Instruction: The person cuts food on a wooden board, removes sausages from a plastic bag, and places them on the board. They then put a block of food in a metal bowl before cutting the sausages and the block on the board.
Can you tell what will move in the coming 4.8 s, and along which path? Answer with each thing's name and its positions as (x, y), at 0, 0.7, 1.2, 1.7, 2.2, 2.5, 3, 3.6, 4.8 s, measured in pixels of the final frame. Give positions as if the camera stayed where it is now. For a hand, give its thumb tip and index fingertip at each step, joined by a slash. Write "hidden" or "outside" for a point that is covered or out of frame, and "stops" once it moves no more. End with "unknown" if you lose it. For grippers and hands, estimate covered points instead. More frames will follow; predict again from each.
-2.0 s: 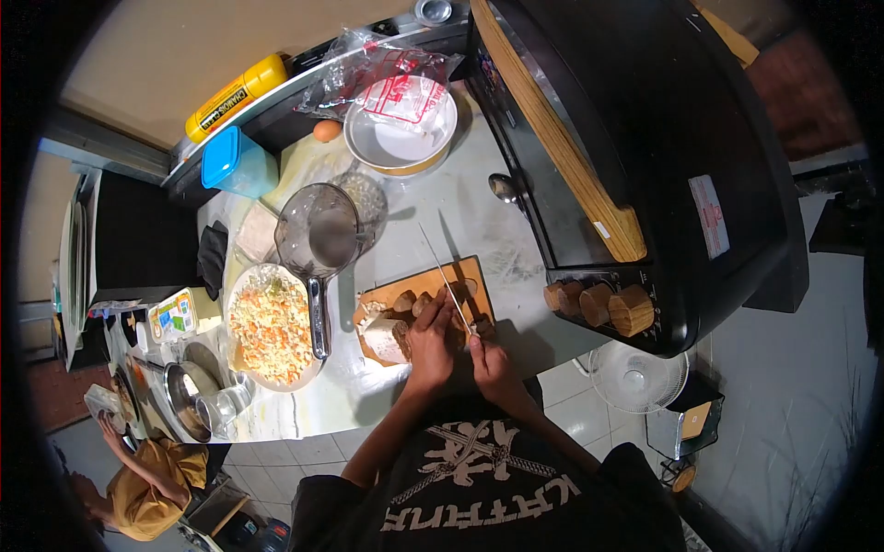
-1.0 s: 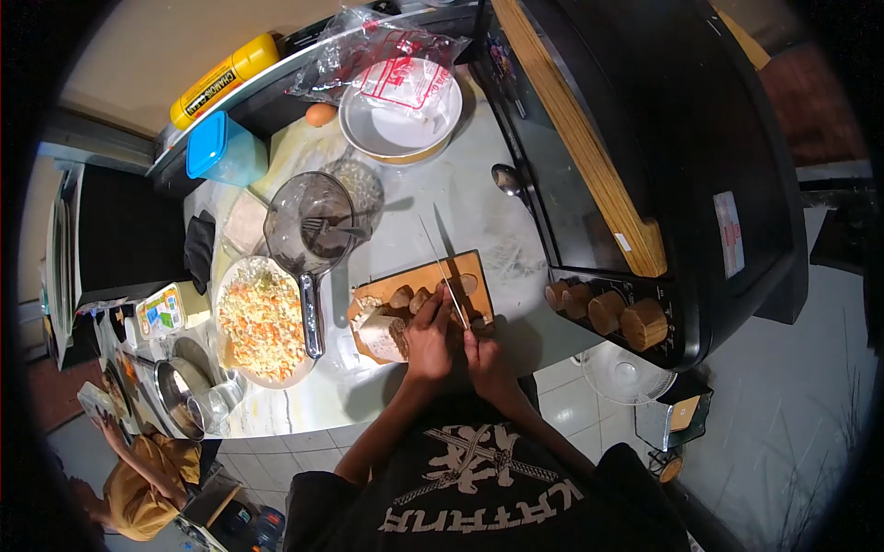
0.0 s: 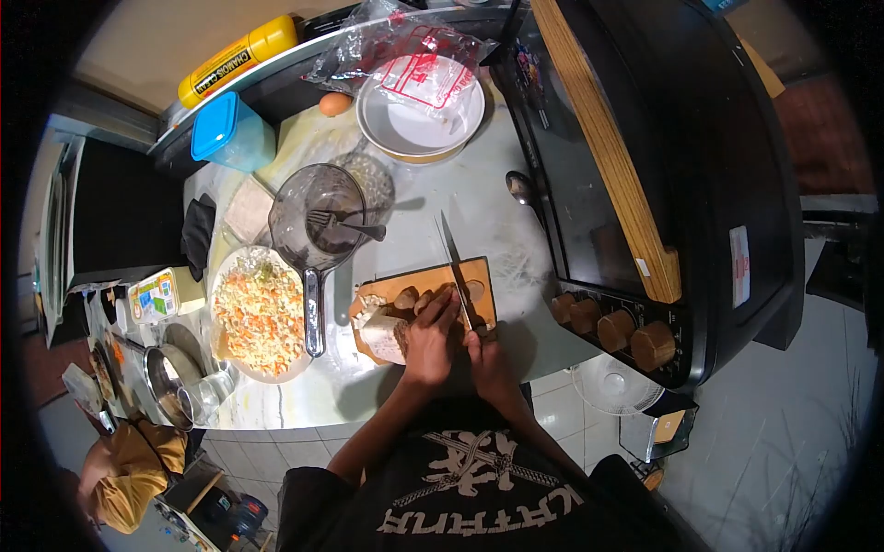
right hand: (473, 333)/(470, 332) (480, 340)/(483, 359) (476, 354)/(479, 339) (470, 356)/(477, 336) (466, 349)/(467, 346) (469, 352)/(472, 331) (465, 349)/(469, 332) (473, 339)/(468, 343) (482, 338)/(481, 347)

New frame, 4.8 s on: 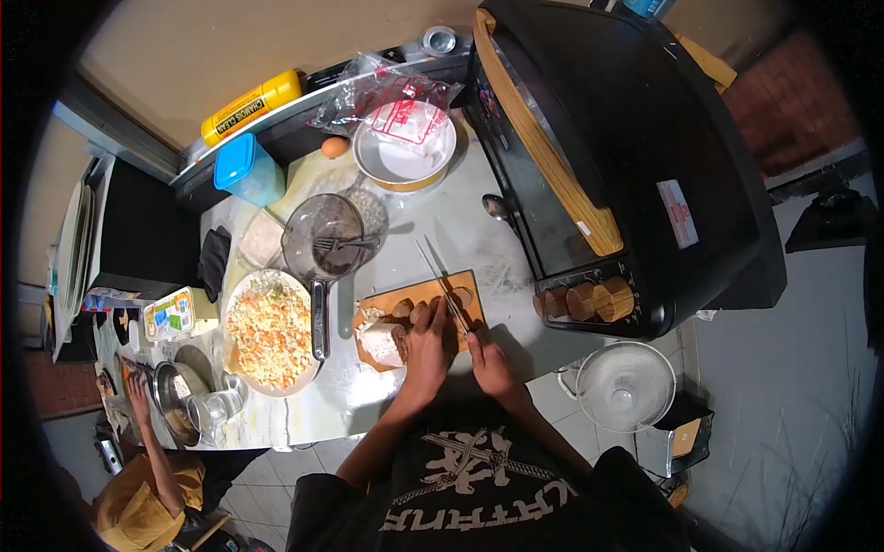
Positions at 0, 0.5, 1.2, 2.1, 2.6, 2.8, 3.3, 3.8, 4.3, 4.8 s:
right hand: (471, 335)/(473, 349) (469, 335)/(468, 342) (473, 337)/(471, 352) (475, 341)/(478, 359) (470, 345)/(472, 359) (464, 349)/(473, 361) (466, 349)/(470, 357) (465, 347)/(466, 352) (460, 350)/(466, 350) (459, 353)/(461, 343)

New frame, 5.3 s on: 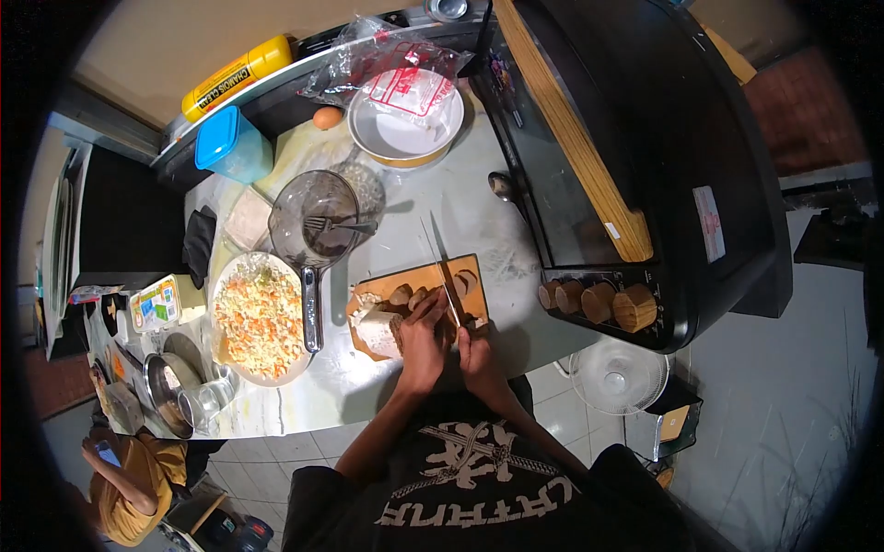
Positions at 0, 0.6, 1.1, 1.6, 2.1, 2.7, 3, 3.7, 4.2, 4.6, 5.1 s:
right hand: (461, 330)/(458, 354) (460, 332)/(465, 334) (465, 327)/(470, 342) (470, 328)/(470, 339) (470, 327)/(468, 335) (483, 318)/(485, 352) (471, 335)/(472, 349) (465, 336)/(469, 345) (463, 341)/(467, 336) (460, 340)/(463, 331) (461, 344)/(462, 328)

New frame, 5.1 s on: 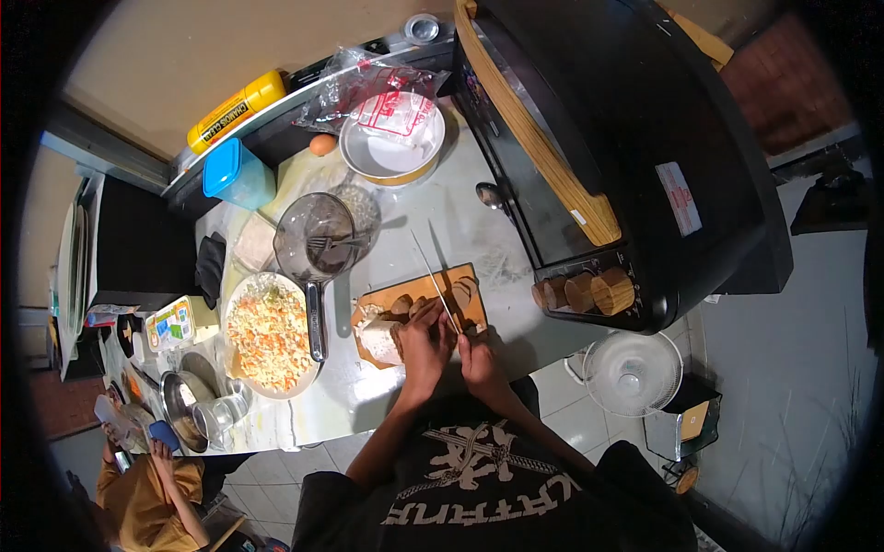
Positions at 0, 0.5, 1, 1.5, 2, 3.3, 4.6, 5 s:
right hand: (461, 349)/(461, 333) (460, 342)/(462, 334) (456, 342)/(462, 338) (461, 334)/(467, 349) (463, 333)/(467, 341) (465, 333)/(469, 356) (469, 330)/(469, 352) (472, 327)/(473, 364)

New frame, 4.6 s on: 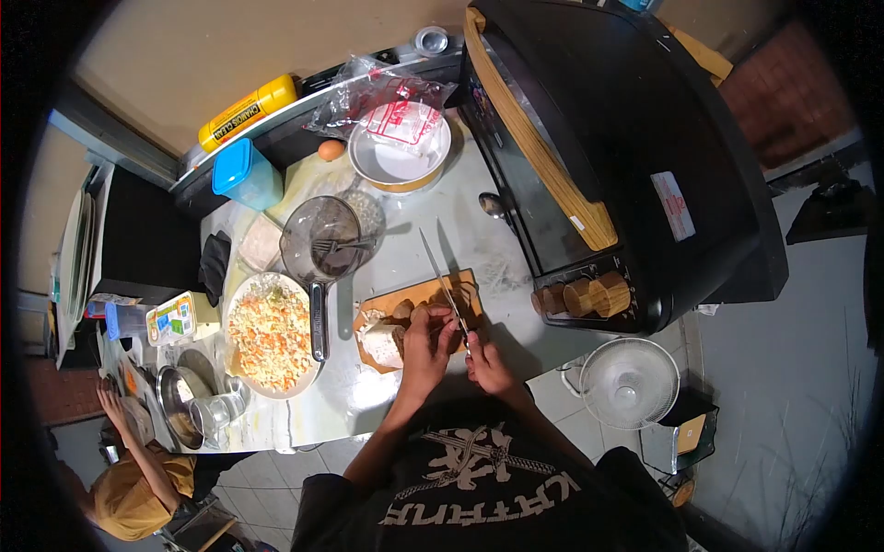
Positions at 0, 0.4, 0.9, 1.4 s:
kitchen knife: (446, 291) (444, 288) (458, 276) (460, 276)
left hand: (452, 324)/(445, 312) (450, 321)/(441, 305) (436, 315)/(437, 306) (448, 326)/(449, 308)

